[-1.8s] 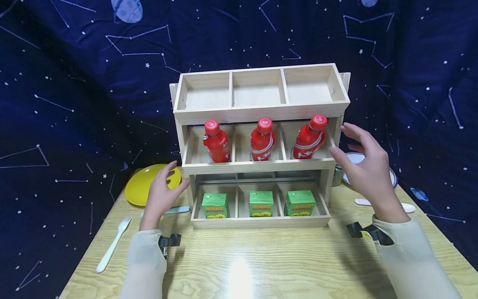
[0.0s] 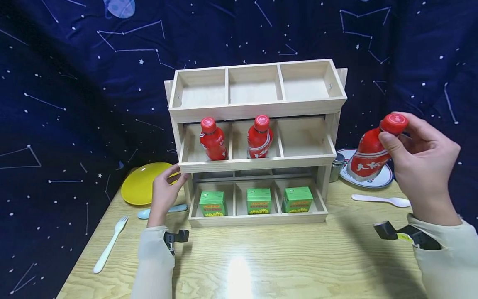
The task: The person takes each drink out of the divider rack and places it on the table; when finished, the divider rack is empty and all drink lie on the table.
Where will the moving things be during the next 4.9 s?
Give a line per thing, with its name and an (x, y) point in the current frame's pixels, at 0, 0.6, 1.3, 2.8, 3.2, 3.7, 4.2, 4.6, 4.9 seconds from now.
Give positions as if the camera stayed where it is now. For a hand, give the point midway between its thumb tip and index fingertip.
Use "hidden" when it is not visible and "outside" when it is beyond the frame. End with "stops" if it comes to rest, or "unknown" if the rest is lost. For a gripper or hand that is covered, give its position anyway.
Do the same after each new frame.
red drink bottle: (374, 151) (357, 174) (339, 175) (331, 183) stops
red drink bottle: (259, 139) (259, 139) (259, 139) (259, 139) (259, 139) (259, 138) (259, 138) (266, 133) (284, 142)
right hand: (388, 124) (367, 153) (350, 159) (318, 142) (289, 132) (265, 124) (265, 121) (274, 111) (294, 116)

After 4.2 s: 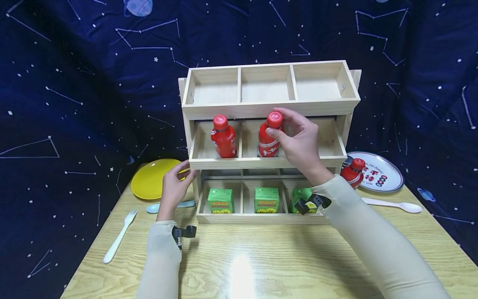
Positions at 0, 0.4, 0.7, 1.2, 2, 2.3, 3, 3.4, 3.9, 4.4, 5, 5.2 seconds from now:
red drink bottle: (270, 137) (278, 132) (297, 141) (339, 160) (362, 193) (356, 194) (353, 197) (357, 197) stops
right hand: (276, 120) (287, 110) (307, 115) (354, 133) (374, 172) (368, 176) (363, 183) (365, 178) (359, 165) (311, 153) (259, 134) (244, 129)

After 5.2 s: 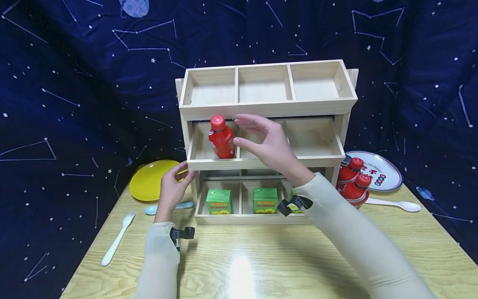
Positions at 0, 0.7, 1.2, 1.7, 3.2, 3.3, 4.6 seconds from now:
red drink bottle: (221, 139) (222, 140) (232, 136) (271, 152) (384, 207) (385, 207) (382, 195)
right hand: (241, 129) (218, 124) (234, 112) (277, 123) (397, 184) (397, 185) (401, 175)

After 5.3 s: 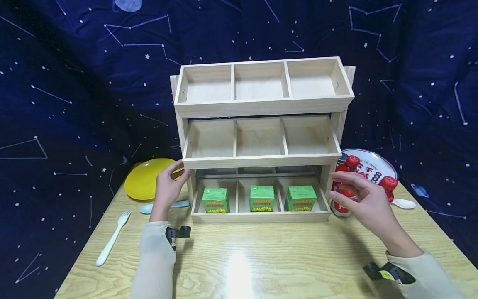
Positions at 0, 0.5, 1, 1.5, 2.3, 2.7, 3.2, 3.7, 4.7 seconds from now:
green drink carton: (301, 199) (301, 199) (301, 198) (302, 195) (329, 206) (348, 219) (359, 225) (358, 227) (361, 226)
right hand: (336, 184) (312, 187) (302, 193) (305, 186) (334, 195) (353, 208) (366, 214) (364, 218) (335, 205)

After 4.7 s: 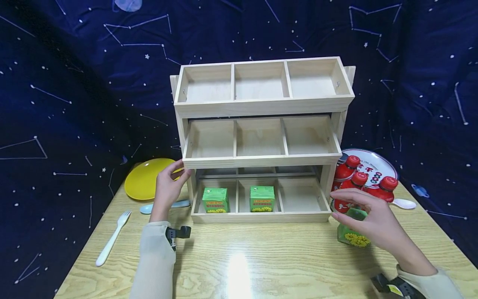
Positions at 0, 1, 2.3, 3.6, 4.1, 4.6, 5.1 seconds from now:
green drink carton: (261, 199) (261, 199) (276, 198) (317, 226) stops
right hand: (336, 205) (273, 193) (279, 188) (319, 218) (319, 220) (294, 209) (252, 200)

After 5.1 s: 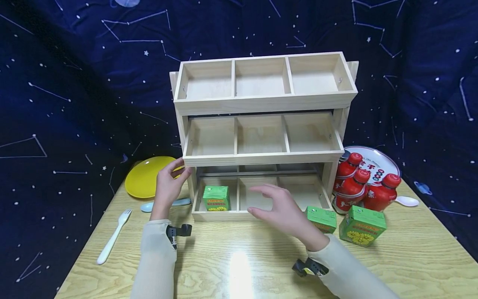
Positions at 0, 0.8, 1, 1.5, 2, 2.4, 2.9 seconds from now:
green drink carton: (217, 199) (216, 198) (215, 198) (217, 196) (227, 200) (246, 212) (266, 228)
right hand: (253, 198) (219, 194) (218, 194) (219, 191) (228, 193) (247, 205) (266, 221)

